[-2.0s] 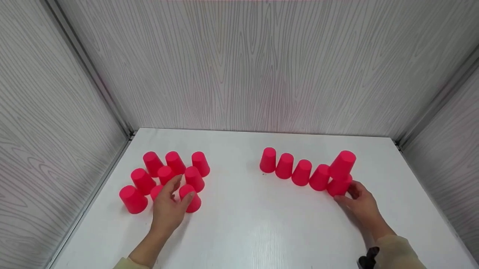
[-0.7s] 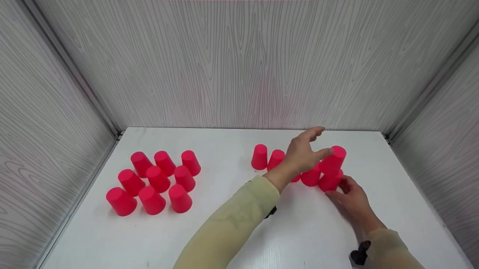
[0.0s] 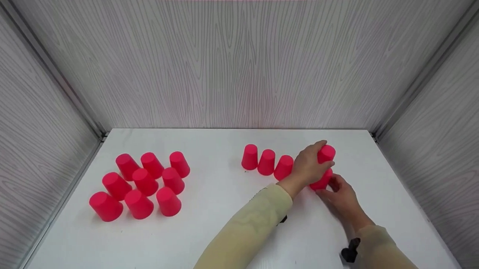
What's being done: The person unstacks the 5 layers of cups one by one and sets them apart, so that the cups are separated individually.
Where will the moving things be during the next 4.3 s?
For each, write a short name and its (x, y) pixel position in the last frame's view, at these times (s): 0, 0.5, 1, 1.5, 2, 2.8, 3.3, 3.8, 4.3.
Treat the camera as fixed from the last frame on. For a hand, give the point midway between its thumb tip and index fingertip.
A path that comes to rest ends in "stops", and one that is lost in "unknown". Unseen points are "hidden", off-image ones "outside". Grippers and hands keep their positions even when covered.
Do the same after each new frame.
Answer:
red plastic cup: (326, 155) (315, 151) (253, 139) (215, 149) (211, 153) (204, 158) stops
left hand: (325, 149) (314, 141) (252, 128) (212, 138) unknown

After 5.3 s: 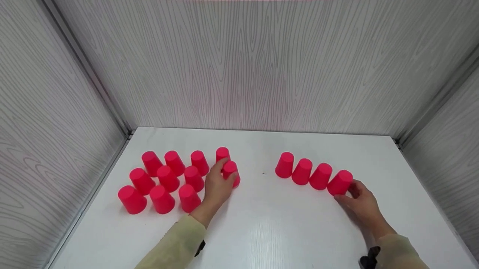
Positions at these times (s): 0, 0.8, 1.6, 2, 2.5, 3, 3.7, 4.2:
red plastic cup: (231, 173) (222, 177) stops
red plastic cup: (284, 165) (284, 165) (284, 165) (284, 165) (283, 167) (265, 182) (230, 196) (221, 199)
left hand: (230, 163) (220, 167) (271, 145) (288, 148) (283, 156) (263, 170) (228, 184) (218, 188)

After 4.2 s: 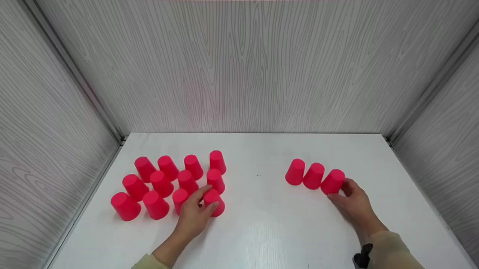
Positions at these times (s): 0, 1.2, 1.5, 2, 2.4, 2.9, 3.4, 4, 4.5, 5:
red plastic cup: (295, 172) (295, 172) (295, 172) (295, 172) (295, 172) (289, 170) (253, 162) (245, 162) stops
left hand: (212, 191) (210, 191) (220, 176) (285, 150) (296, 156) (287, 159) (252, 151) (243, 151) (275, 148) (310, 161)

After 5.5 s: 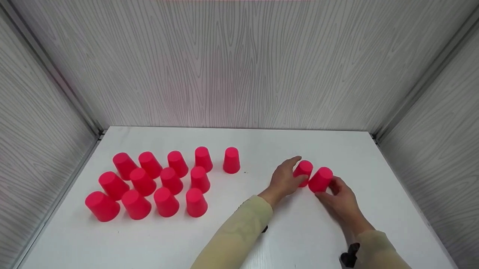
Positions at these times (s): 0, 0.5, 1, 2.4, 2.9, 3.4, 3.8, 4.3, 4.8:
red plastic cup: (303, 172) (300, 173) (276, 181) (238, 206) stops
red plastic cup: (320, 180) (320, 180) (320, 180) (320, 180) (317, 178) (269, 173) (245, 178) (238, 180) (239, 179)
left hand: (300, 163) (299, 163) (276, 170) (236, 196) stops

